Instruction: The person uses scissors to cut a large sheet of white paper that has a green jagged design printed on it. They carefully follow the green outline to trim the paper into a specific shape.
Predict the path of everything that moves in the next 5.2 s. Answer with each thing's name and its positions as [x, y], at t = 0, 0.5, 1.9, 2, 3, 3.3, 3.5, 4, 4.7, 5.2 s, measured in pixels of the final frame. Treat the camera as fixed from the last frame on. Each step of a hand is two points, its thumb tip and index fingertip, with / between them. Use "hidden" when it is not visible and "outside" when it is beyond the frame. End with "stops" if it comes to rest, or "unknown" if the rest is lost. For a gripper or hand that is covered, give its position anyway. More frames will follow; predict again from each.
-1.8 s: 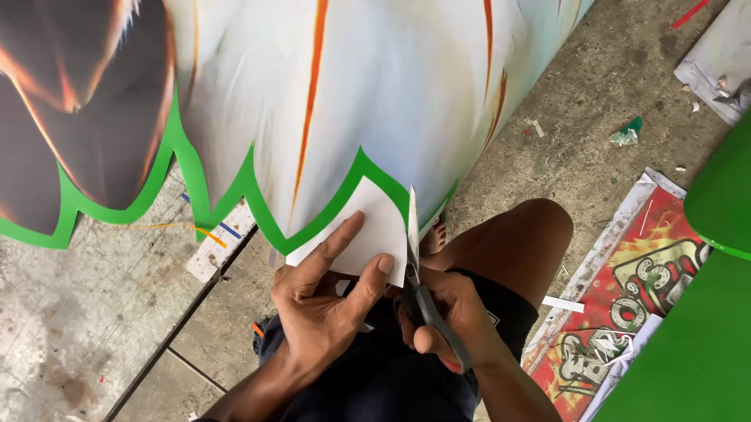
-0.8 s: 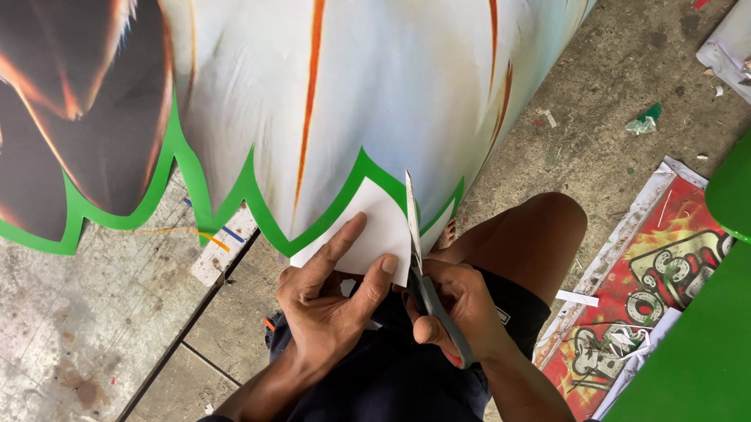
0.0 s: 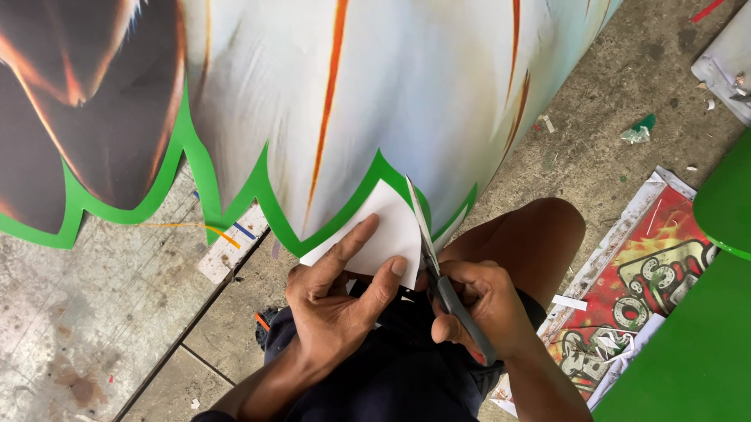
grey-handled scissors: [437, 274] [442, 269] [448, 259] [448, 259] [453, 250] [444, 242] [443, 243] [441, 242] [435, 238] [433, 236]
left hand: [395, 262]/[371, 223] [396, 263]/[371, 223] [396, 264]/[372, 224] [395, 264]/[371, 224] [393, 265]/[367, 224] [394, 271]/[367, 228] [393, 274]/[365, 229] [390, 275]/[364, 229] stops
right hand: [432, 334]/[423, 298] [441, 331]/[428, 296] [457, 325]/[441, 285] [459, 324]/[435, 277] [463, 314]/[438, 265] [463, 310]/[433, 265] [465, 310]/[432, 262] [452, 307]/[426, 261] [457, 304]/[425, 258] [450, 300]/[421, 255]

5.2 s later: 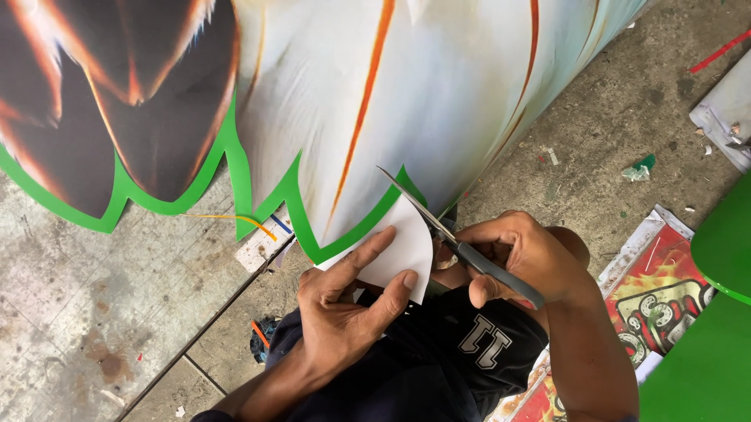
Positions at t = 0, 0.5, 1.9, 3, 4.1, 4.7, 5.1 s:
grey-handled scissors: [453, 243] [444, 246] [441, 243] [455, 343] [506, 268] [503, 263] [505, 262]
large feather-print sheet with green outline: [347, 102] [345, 100] [356, 66] [445, 41] [482, 44] [484, 62] [484, 66]
white paper offcut: [398, 250] [397, 250] [388, 268] [439, 319] hidden hidden hidden
left hand: [407, 275]/[388, 233] [408, 277]/[387, 233] [412, 291]/[390, 257] [511, 191]/[497, 199] [525, 227]/[518, 206] [547, 231]/[530, 219] [543, 229]/[523, 222]
right hand: [468, 301]/[439, 262] [469, 310]/[432, 275] [479, 306]/[428, 275] [440, 403]/[426, 345] [487, 284]/[461, 254] [482, 278]/[457, 247] [483, 275]/[460, 247]

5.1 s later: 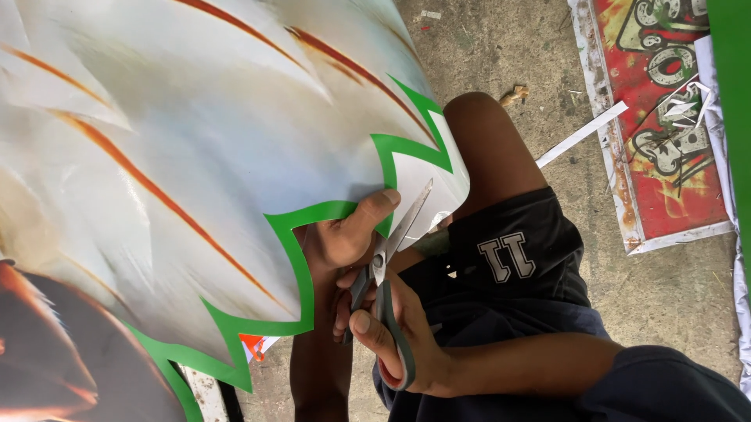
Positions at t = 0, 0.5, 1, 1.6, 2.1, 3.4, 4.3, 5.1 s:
grey-handled scissors: [379, 264] [379, 262] [377, 260] [376, 261] [374, 261] [373, 259] [374, 258] [384, 247]
left hand: [388, 192]/[378, 193] [389, 191]/[378, 183] [388, 191]/[381, 187] [381, 188]/[379, 179] [381, 188]/[372, 187] [379, 190]/[375, 187] [378, 187]/[368, 191] [381, 192]/[351, 216]
right hand: [355, 317]/[342, 288] [356, 311]/[343, 290] [353, 308]/[344, 290] [352, 306]/[344, 293] [347, 302]/[344, 292] [343, 302]/[343, 291] [341, 300]/[348, 291] [359, 288]/[366, 281]

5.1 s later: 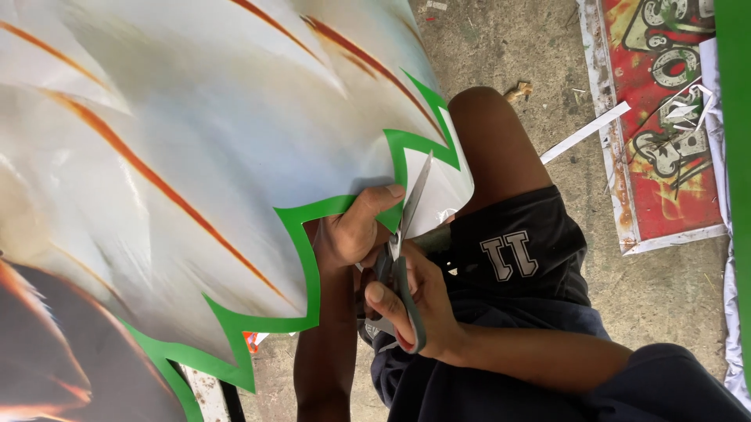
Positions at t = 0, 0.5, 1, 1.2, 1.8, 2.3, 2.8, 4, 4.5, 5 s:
grey-handled scissors: [394, 244] [395, 243] [394, 242] [393, 242] [394, 242] [398, 238] [397, 237] [401, 234] [406, 229] [410, 230]
large feather-print sheet with green outline: [174, 166] [176, 166] [178, 163] [178, 163] [178, 162] [175, 161] [176, 162] [173, 163] [156, 149] [147, 142]
left hand: [392, 187]/[360, 211] [390, 187]/[382, 174] [389, 187]/[381, 174] [391, 186]/[380, 175] [391, 187]/[382, 186] [390, 185]/[383, 186] [389, 187]/[378, 186] [389, 187]/[377, 194] [397, 195]/[395, 185] [391, 195]/[398, 198]
right hand: [369, 287]/[374, 278] [364, 280]/[372, 283] [362, 278]/[367, 284] [361, 277]/[367, 289] [363, 277]/[369, 277] [371, 275]/[376, 277] [368, 271]/[373, 273] [374, 272]/[380, 265] [382, 273]/[387, 265] [387, 273]/[393, 269]

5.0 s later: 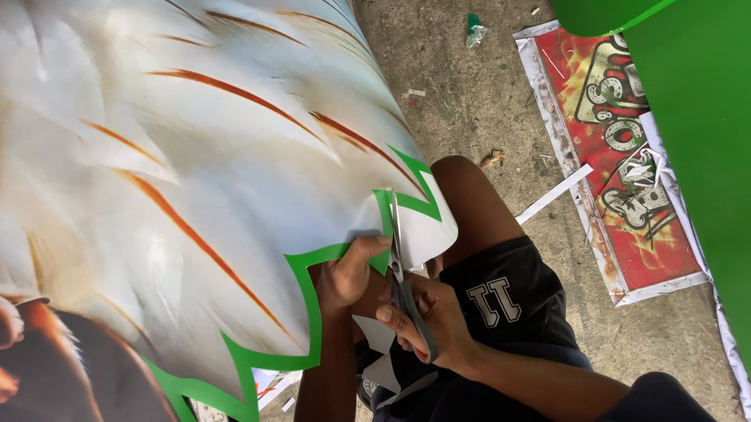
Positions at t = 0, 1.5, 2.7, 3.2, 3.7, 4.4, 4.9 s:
grey-handled scissors: [398, 272] [399, 266] [416, 311] [461, 367] [453, 321] [474, 309] [483, 328]
large feather-print sheet with green outline: [188, 205] [190, 206] [187, 201] [172, 276] [222, 232] [231, 225] [201, 246]
left hand: [381, 244]/[387, 245] [378, 246]/[383, 246] [363, 251]/[378, 249] [305, 320]/[300, 302] [341, 285]/[350, 297] [381, 299]/[367, 339] [362, 302]/[359, 290]
right hand: [380, 309]/[385, 308] [389, 305]/[385, 293] [425, 363]/[408, 341] outside/[437, 380] [486, 358]/[450, 357] [499, 358]/[454, 337] [522, 386]/[460, 351]

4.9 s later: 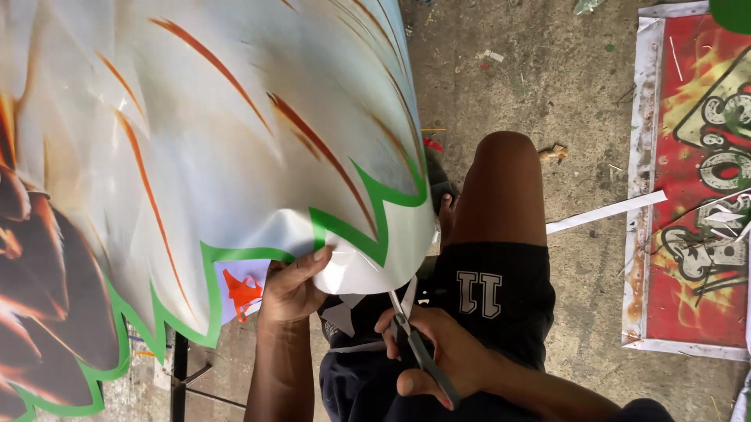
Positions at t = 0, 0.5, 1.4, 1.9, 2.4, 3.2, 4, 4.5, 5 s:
grey-handled scissors: [402, 321] [400, 301] [337, 397] [448, 207] [366, 108] [444, 36] [511, 85] [549, 69] [482, 273]
large feather-print sheet with green outline: [182, 158] [199, 173] outside [68, 169] [68, 132] [72, 116] [87, 150] [99, 163] [75, 199]
left hand: [324, 255]/[324, 244] [334, 264]/[341, 223] outside/[22, 377] outside outside outside outside/[171, 333] [238, 337]/[232, 261] [238, 318]/[256, 275]
right hand: [403, 387]/[378, 333] [403, 362]/[376, 317] outside/[313, 384] [413, 198]/[440, 177] [358, 101]/[354, 108] [392, 84]/[385, 21] [457, 113]/[478, 97] [489, 105]/[509, 83] [463, 307]/[449, 268]

